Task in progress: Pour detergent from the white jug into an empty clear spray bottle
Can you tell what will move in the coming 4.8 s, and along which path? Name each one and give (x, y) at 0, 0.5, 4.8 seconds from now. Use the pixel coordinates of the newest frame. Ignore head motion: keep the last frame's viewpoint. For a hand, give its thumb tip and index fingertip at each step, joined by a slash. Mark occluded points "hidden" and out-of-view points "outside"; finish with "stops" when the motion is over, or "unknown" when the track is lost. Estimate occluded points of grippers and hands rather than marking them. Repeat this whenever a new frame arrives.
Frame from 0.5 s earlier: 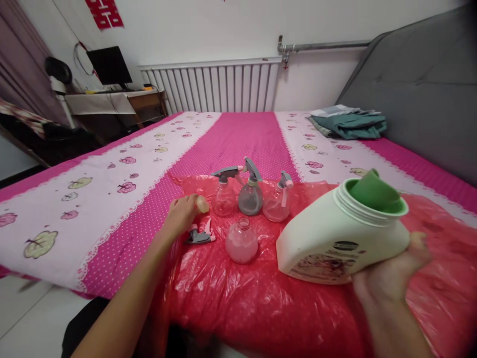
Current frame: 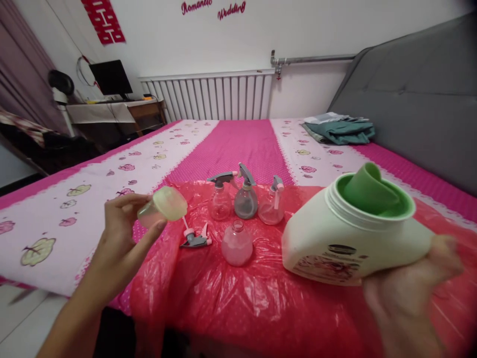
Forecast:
white detergent jug: (350, 239) (337, 253) (358, 199)
translucent yellow-green jug cap: (162, 207) (257, 206) (384, 145)
left hand: (160, 218)/(146, 198) (251, 203)/(255, 184) (191, 271)/(196, 263)
right hand: (448, 229)/(389, 225) (370, 237)/(346, 237) (425, 180)/(384, 176)

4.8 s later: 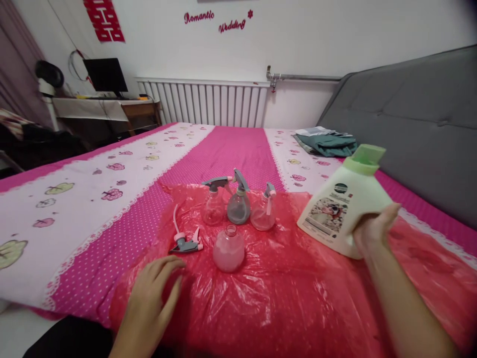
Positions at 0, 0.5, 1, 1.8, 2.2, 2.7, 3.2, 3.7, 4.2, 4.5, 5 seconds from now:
gray and pink spray head with tube: (186, 245) (186, 245) (186, 245) (184, 249) (117, 273) (149, 250) (210, 207) (245, 183) (247, 215) (247, 222) (236, 224)
left hand: (181, 277)/(186, 268) (188, 268)/(198, 255) (184, 252)/(190, 242) (176, 253)/(183, 242) (124, 270)/(129, 254) unknown
right hand: (401, 192)/(367, 187) (390, 199)/(359, 193) (341, 204)/(344, 202) (335, 221)/(354, 218) (349, 230)/(368, 222) (289, 274)/(291, 257) (346, 308)/(343, 292) unknown

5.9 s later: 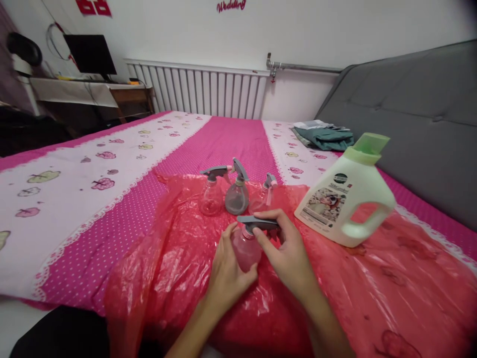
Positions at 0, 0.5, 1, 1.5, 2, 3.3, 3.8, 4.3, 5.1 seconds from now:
gray and pink spray head with tube: (256, 224) (255, 228) (255, 231) (251, 232) (255, 233) (249, 229) (248, 226) (253, 222) (258, 218)
right hand: (254, 223)/(256, 217) (253, 232)/(255, 224) (250, 233)/(256, 223) (251, 236)/(252, 221) (252, 248)/(257, 227) (243, 241)/(250, 220) (255, 229)/(257, 218) (254, 227)/(263, 213) (253, 229)/(261, 232)

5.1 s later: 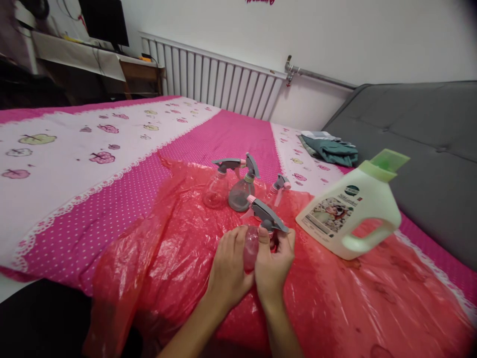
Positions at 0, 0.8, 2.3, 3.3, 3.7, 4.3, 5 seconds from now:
right hand: (262, 226)/(266, 230) (268, 228)/(259, 223) (265, 229)/(271, 230) (263, 232)/(278, 218) (258, 227)/(278, 214) (259, 229)/(278, 212) (258, 229)/(279, 221)

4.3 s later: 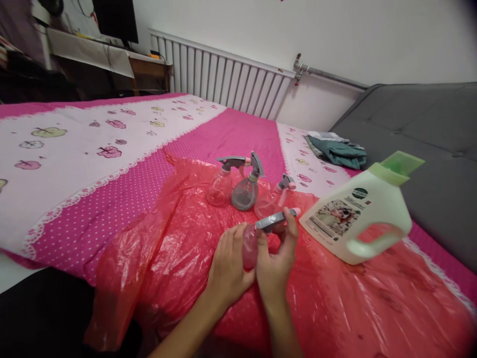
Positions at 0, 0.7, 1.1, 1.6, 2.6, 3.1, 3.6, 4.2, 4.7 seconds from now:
gray and pink spray head with tube: (274, 221) (275, 222) (274, 221) (268, 224) (269, 238) (262, 236) (257, 226) (254, 231) (257, 222)
right hand: (262, 228)/(282, 212) (260, 228)/(282, 221) (269, 229)/(282, 215) (265, 233)/(272, 218) (250, 269)/(237, 240) (264, 260)/(256, 237) (261, 254)/(247, 238) (271, 241)/(266, 211) (278, 252)/(278, 223)

